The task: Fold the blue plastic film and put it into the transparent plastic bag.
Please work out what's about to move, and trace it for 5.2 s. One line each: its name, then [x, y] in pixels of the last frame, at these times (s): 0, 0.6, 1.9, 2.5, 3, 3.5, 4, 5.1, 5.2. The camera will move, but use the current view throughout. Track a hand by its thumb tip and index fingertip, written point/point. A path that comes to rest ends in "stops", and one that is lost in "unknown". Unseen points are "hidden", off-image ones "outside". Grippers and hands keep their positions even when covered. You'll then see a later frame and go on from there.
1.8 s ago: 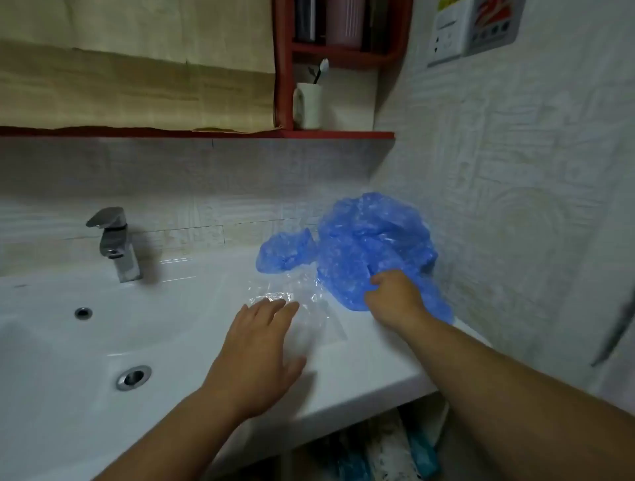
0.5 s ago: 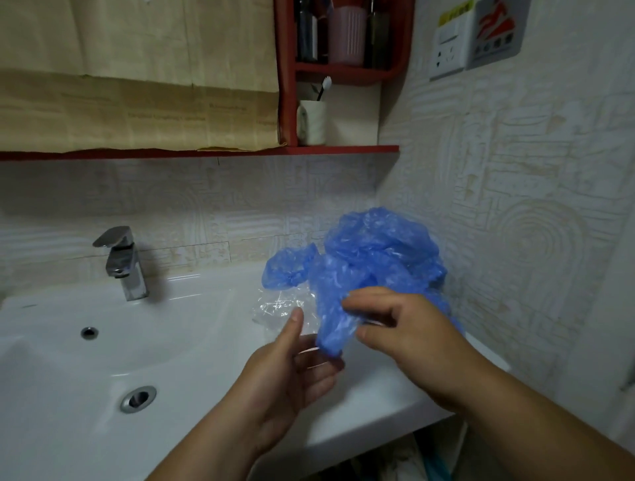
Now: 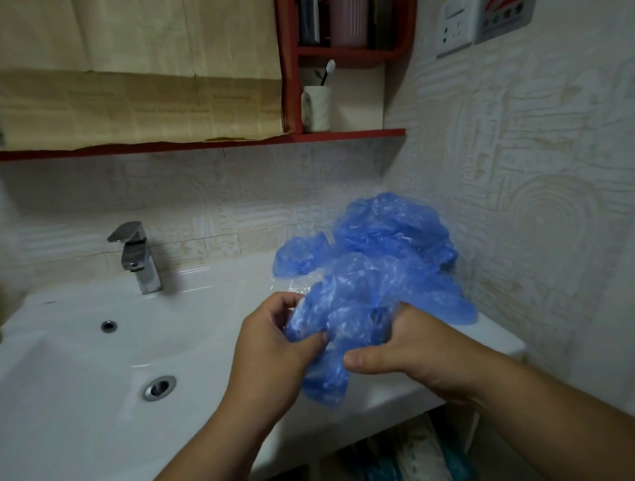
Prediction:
blue plastic film: [339, 322] [348, 329] [343, 354] [338, 378] [342, 363] [341, 349] [347, 356] [360, 356] [357, 360]
left hand: [327, 336]/[317, 309] [318, 354]/[296, 330] [291, 335]/[263, 311] [328, 456]/[331, 389] [335, 390]/[325, 398] [316, 359]/[309, 356] [296, 359]/[291, 343] [354, 381]/[352, 339] [359, 381]/[350, 337]
right hand: [336, 361]/[325, 314] [399, 302]/[377, 277] [372, 332]/[368, 312] [366, 355]/[371, 348] [403, 395]/[361, 364] [372, 340]/[380, 353] [394, 333]/[391, 346] [351, 389]/[334, 344] [358, 387]/[344, 341]

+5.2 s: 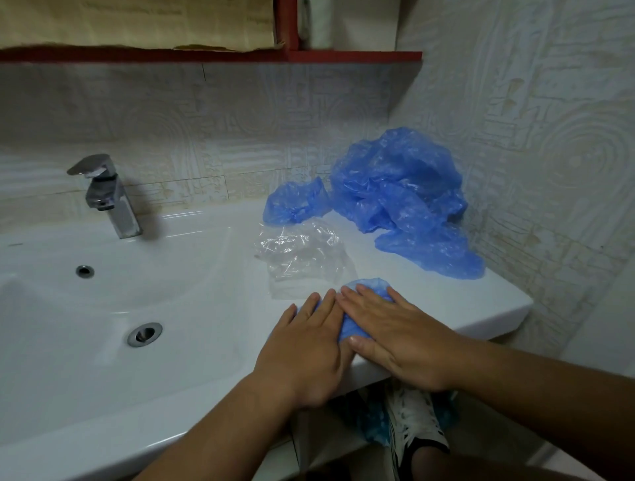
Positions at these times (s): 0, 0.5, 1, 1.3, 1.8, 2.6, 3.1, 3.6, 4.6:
blue plastic film: [352, 312] [345, 321] [345, 321] [359, 328] [360, 319] [356, 309] [347, 314] [345, 312] [353, 321]
left hand: [354, 333]/[345, 288] [334, 332]/[323, 290] [342, 334]/[317, 286] [360, 375]/[345, 344] [351, 349]/[341, 325] [343, 312]/[336, 279] [357, 338]/[343, 292] [347, 339]/[329, 285] [349, 343]/[343, 327]
right hand: [353, 340]/[339, 292] [362, 328]/[358, 288] [370, 323]/[362, 284] [380, 380]/[365, 284] [395, 322]/[377, 303] [381, 291]/[377, 289] [359, 297]/[349, 272] [368, 350]/[351, 297] [370, 336]/[356, 289]

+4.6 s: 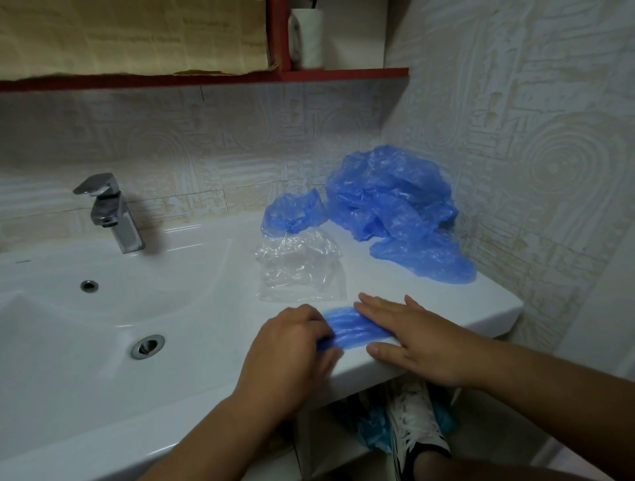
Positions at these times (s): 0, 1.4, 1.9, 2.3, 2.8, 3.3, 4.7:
blue plastic film: [347, 327] [356, 318] [346, 330] [335, 326] [351, 331] [364, 335] [374, 310]
left hand: [344, 349]/[338, 333] [368, 346]/[359, 291] [355, 368]/[348, 307] [323, 356]/[315, 305] [326, 346]/[351, 342] [351, 333]/[375, 321] [376, 330]/[379, 319]
right hand: [364, 341]/[350, 296] [365, 299]/[360, 297] [350, 335]/[334, 299] [368, 347]/[350, 306] [375, 323]/[355, 301] [380, 306]/[362, 298] [388, 363]/[385, 339]

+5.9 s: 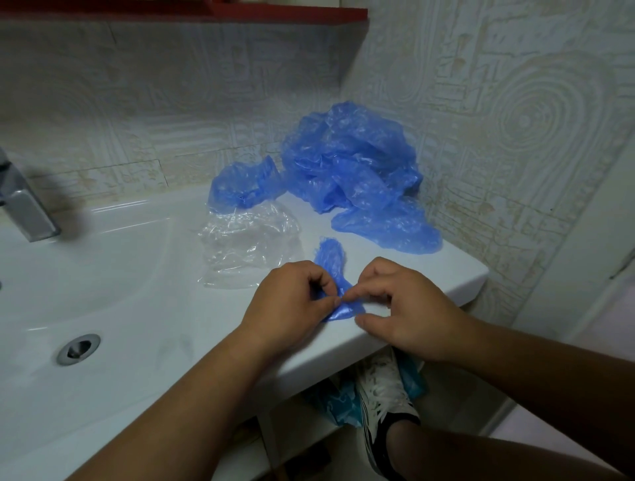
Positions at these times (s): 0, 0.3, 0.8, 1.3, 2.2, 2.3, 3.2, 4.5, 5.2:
blue plastic film: [335, 283] [334, 278] [341, 290] [342, 291] [345, 296] [345, 298] [340, 304] [327, 290] [269, 283]
transparent plastic bag: [250, 249] [250, 249] [250, 249] [250, 249] [250, 249] [250, 249] [250, 249] [269, 255] [219, 261]
left hand: [338, 300]/[335, 301] [331, 301]/[345, 298] [337, 299]/[332, 317] [330, 311]/[345, 309] [337, 299]/[340, 304] [347, 319]/[345, 310] [329, 292]/[318, 317] [249, 240]/[252, 225] [242, 272]/[234, 275]
right hand: [353, 314]/[338, 297] [347, 308]/[340, 302] [351, 295]/[359, 307] [349, 323]/[342, 301] [345, 321]/[344, 306] [352, 336]/[346, 309] [337, 314]/[336, 301] [332, 283]/[319, 282] [274, 281]/[254, 275]

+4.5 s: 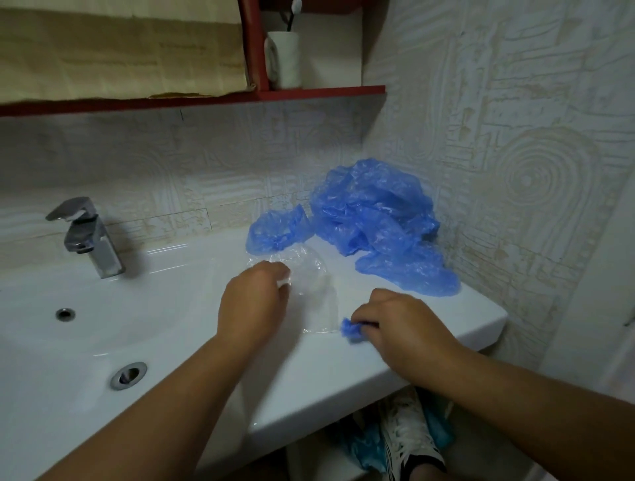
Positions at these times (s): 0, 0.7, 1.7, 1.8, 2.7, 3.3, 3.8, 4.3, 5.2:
blue plastic film: [352, 328] [305, 324] [263, 348] [257, 378] [267, 383] [233, 347] [264, 301] stops
transparent plastic bag: [303, 296] [272, 307] [234, 423] [232, 442] [269, 386] [267, 333] [283, 296] stops
blue plastic film: hidden hidden hidden hidden hidden [406, 270] [404, 268] [350, 293] [293, 290]
blue plastic film: hidden hidden hidden hidden hidden hidden hidden [385, 257] [425, 266]
left hand: [285, 282]/[287, 269] [286, 312]/[280, 314] [295, 311]/[320, 310] [301, 312]/[329, 309] [291, 306]/[305, 315] [239, 326]/[238, 334] [258, 252]/[220, 234] [333, 298]/[342, 323] [298, 311]/[300, 286]
right hand: [357, 322]/[345, 321] [311, 320]/[295, 314] [323, 364]/[269, 345] [305, 392]/[272, 368] [310, 393]/[288, 390] [349, 308]/[341, 300] [416, 301]/[416, 273] [354, 342]/[337, 310] [369, 281]/[377, 313]

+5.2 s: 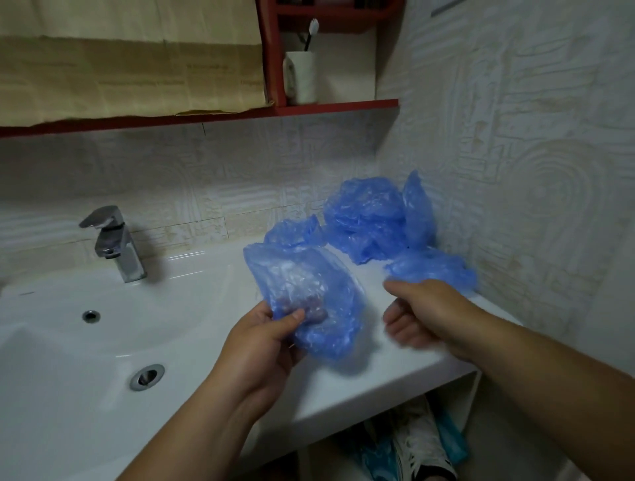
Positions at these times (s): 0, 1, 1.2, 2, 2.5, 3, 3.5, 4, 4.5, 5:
blue plastic film: [308, 296] [331, 355] [329, 363] [324, 417] [354, 356] [364, 365] [382, 342] [372, 352] [357, 337] [347, 345]
left hand: [312, 317]/[314, 293] [275, 266]/[279, 258] [283, 276]/[292, 283] [291, 326]/[263, 289] [321, 301]/[315, 295] [309, 263]/[302, 294] [384, 398]/[363, 284] [345, 382]/[348, 376] [336, 346]/[306, 374] [300, 342]/[294, 326]
right hand: [381, 289]/[388, 321] [356, 299]/[340, 310] [341, 341]/[343, 337] [323, 339]/[329, 353] [355, 327]/[345, 311] [368, 344]/[371, 345] [395, 329]/[386, 314] [415, 323]/[404, 316] [380, 348]/[377, 340] [386, 322]/[393, 338]

